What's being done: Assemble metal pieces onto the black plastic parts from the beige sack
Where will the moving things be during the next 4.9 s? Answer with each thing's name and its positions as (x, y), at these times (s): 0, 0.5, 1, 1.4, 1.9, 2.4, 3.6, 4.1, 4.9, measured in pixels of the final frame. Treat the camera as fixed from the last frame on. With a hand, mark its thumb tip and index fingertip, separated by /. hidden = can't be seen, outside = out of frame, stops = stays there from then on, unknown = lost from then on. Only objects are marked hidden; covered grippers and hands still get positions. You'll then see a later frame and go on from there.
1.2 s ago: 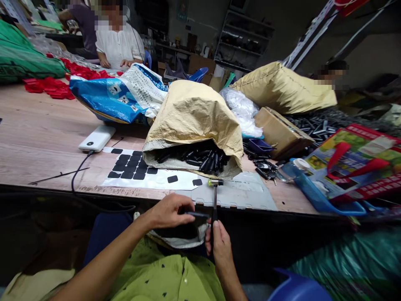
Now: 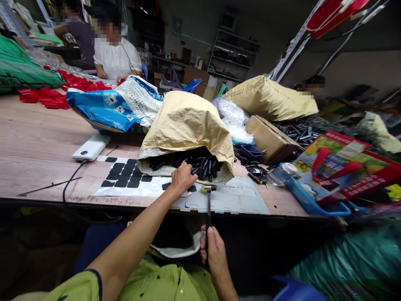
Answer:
small black-handled hammer: (209, 217) (208, 215) (206, 214) (201, 213) (203, 216) (205, 219) (206, 220) (206, 218) (201, 215)
black plastic part: hidden hidden hidden hidden hidden hidden hidden (161, 165) (186, 190)
left hand: (193, 174)/(192, 172) (185, 195)/(186, 190) (183, 194)/(185, 190) (183, 194)/(185, 190) (181, 194)/(184, 190) (182, 195)/(184, 191) (179, 204)/(177, 202) (162, 167)/(159, 165) (185, 193)/(185, 188)
right hand: (209, 226)/(201, 229) (208, 226)/(202, 229) (208, 232)/(206, 226) (202, 233)/(202, 223) unknown

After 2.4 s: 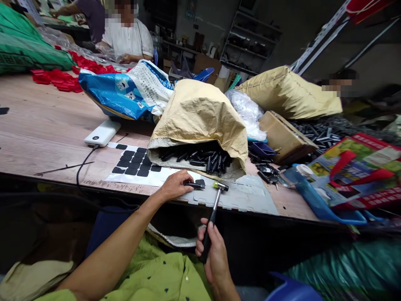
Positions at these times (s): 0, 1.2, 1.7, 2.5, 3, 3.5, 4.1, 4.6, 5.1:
small black-handled hammer: (214, 214) (214, 215) (215, 213) (210, 210) (207, 207) (211, 206) (212, 213) stops
black plastic part: hidden hidden (171, 156) (195, 183) (194, 182) (194, 182) (196, 178) hidden hidden
left hand: (191, 188)/(193, 184) (188, 197)/(186, 195) (172, 158)/(169, 156) (194, 186)/(193, 181) (193, 186)/(194, 182) (191, 185)/(194, 180) (192, 175)/(194, 178) (189, 216)/(192, 215) (193, 198)/(193, 201)

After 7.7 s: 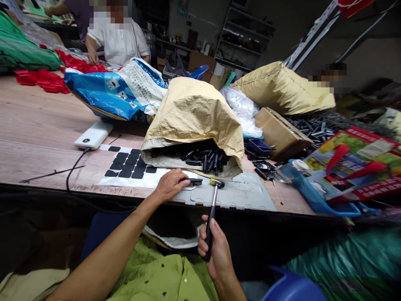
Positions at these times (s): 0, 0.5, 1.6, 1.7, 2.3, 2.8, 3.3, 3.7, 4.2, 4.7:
small black-handled hammer: (212, 212) (212, 211) (213, 211) (213, 211) (213, 211) (210, 207) (202, 206) (211, 209) stops
black plastic part: hidden hidden (188, 156) (189, 156) (192, 181) (192, 181) (189, 181) (192, 181) (193, 176) (197, 203)
left hand: (188, 180)/(189, 181) (188, 179)/(187, 185) (192, 157)/(188, 155) (192, 156)/(188, 154) (189, 184)/(190, 180) (189, 184)/(191, 179) (189, 184)/(191, 179) (188, 184)/(191, 180) (189, 176)/(190, 179) (191, 199)/(189, 207)
right hand: (212, 217)/(204, 217) (212, 218)/(204, 218) (214, 219)/(204, 219) (214, 219)/(204, 219) (212, 218)/(205, 218) (210, 223)/(212, 208) (203, 224)/(205, 208) (210, 221)/(208, 213) (210, 219)/(207, 215) (211, 220)/(206, 216)

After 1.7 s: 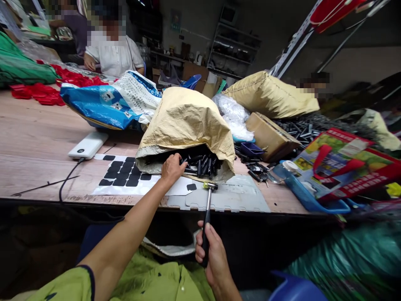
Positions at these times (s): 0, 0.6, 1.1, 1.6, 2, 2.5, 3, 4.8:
small black-handled hammer: (207, 215) (208, 215) (205, 211) (196, 210) (206, 213) (207, 216) (208, 216) hidden
black plastic part: (184, 161) (187, 185) (187, 186) (184, 186) (187, 186) (187, 181) (191, 207) hidden
left hand: (186, 162)/(183, 160) (184, 189)/(185, 185) (184, 189)/(186, 184) (184, 189)/(186, 184) (183, 189)/(186, 185) (183, 181)/(185, 184) (186, 204)/(184, 212) (185, 189)/(185, 184)
right hand: (208, 222)/(200, 223) (207, 222)/(200, 222) (205, 227)/(207, 212) (198, 228)/(200, 212) (204, 225)/(204, 217) (205, 223)/(202, 219) (205, 224)/(201, 221) unknown

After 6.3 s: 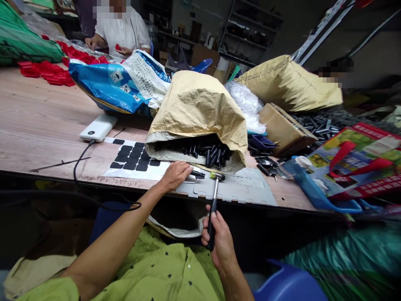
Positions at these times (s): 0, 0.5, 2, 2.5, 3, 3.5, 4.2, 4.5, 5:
left hand: (193, 168)/(189, 176) (180, 210)/(181, 210) (192, 175)/(192, 171) (193, 177)/(193, 173) (193, 177)/(193, 173) (192, 177)/(193, 174) (195, 173)/(195, 175) stops

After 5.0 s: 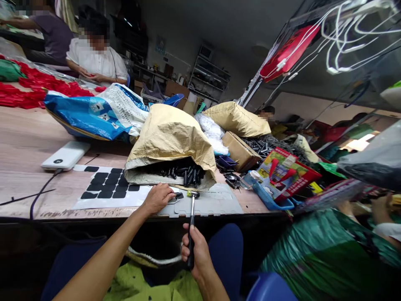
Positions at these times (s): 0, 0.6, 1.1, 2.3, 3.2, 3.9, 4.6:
small black-handled hammer: (192, 221) (192, 221) (193, 221) (191, 217) (185, 215) (192, 218) (193, 217)
black plastic part: hidden hidden hidden (175, 194) (173, 193) (175, 193) (180, 213)
left hand: (175, 193)/(174, 195) (164, 237)/(165, 239) (173, 230)/(168, 234) (174, 196)/(173, 192) (171, 196)/(173, 193) (170, 196)/(172, 193) (174, 215)/(176, 213)
right hand: (192, 223)/(185, 226) (193, 224)/(186, 227) (193, 224)/(186, 226) (190, 229)/(192, 218) (184, 226)/(186, 215) (193, 220)/(189, 220) (193, 221)/(187, 221)

